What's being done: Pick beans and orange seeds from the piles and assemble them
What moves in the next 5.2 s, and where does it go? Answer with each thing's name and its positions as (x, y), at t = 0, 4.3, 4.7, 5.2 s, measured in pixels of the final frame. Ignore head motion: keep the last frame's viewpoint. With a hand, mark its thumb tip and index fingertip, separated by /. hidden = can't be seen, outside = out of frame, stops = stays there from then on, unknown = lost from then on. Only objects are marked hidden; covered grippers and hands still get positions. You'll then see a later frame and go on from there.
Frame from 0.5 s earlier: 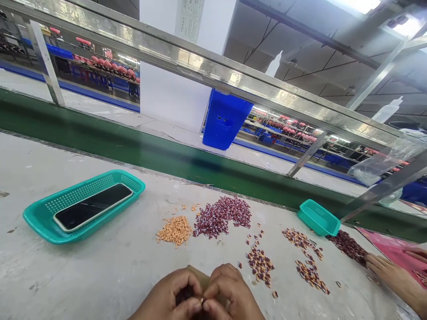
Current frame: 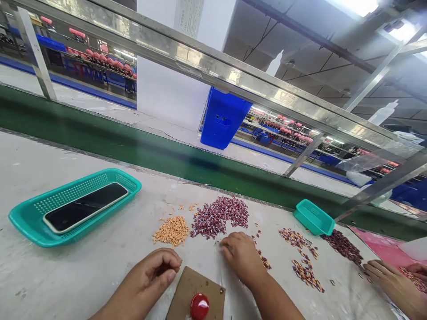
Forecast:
left hand: (174, 267)/(175, 275) (199, 317)/(199, 289) (173, 264)/(177, 260) (148, 231)/(150, 236)

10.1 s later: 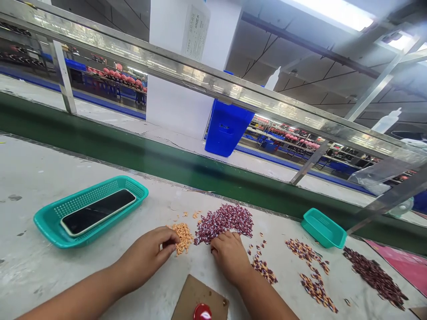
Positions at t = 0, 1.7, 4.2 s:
purple bean with orange seed: hidden (203, 314) (210, 302)
left hand: (174, 245)/(179, 251) outside/(197, 313) (195, 303)/(198, 294)
right hand: (215, 248)/(213, 252) outside (221, 301)/(218, 302)

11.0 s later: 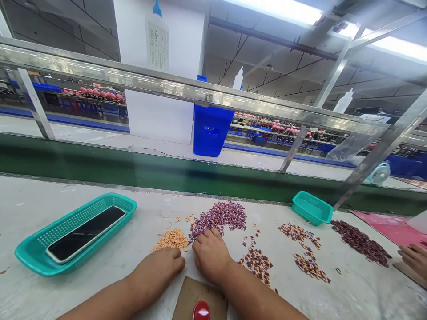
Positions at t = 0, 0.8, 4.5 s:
left hand: (175, 267)/(177, 281) (194, 262)/(199, 266) (151, 260)/(152, 263)
right hand: (197, 253)/(196, 253) (197, 273)/(198, 271) (208, 242)/(207, 244)

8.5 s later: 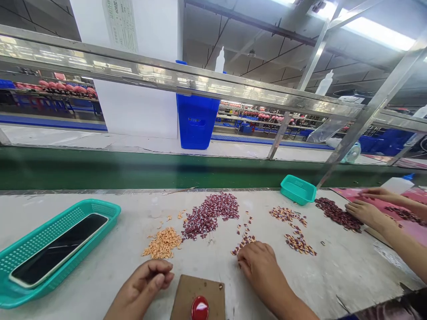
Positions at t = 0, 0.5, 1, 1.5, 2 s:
left hand: (166, 272)/(167, 270) (150, 258)/(150, 260) (168, 253)/(174, 261) (175, 259)/(179, 268) (192, 286)/(193, 292)
right hand: (242, 259)/(237, 264) (202, 234)/(203, 237) (202, 252)/(200, 253) (202, 282)/(199, 283) (192, 305)/(195, 303)

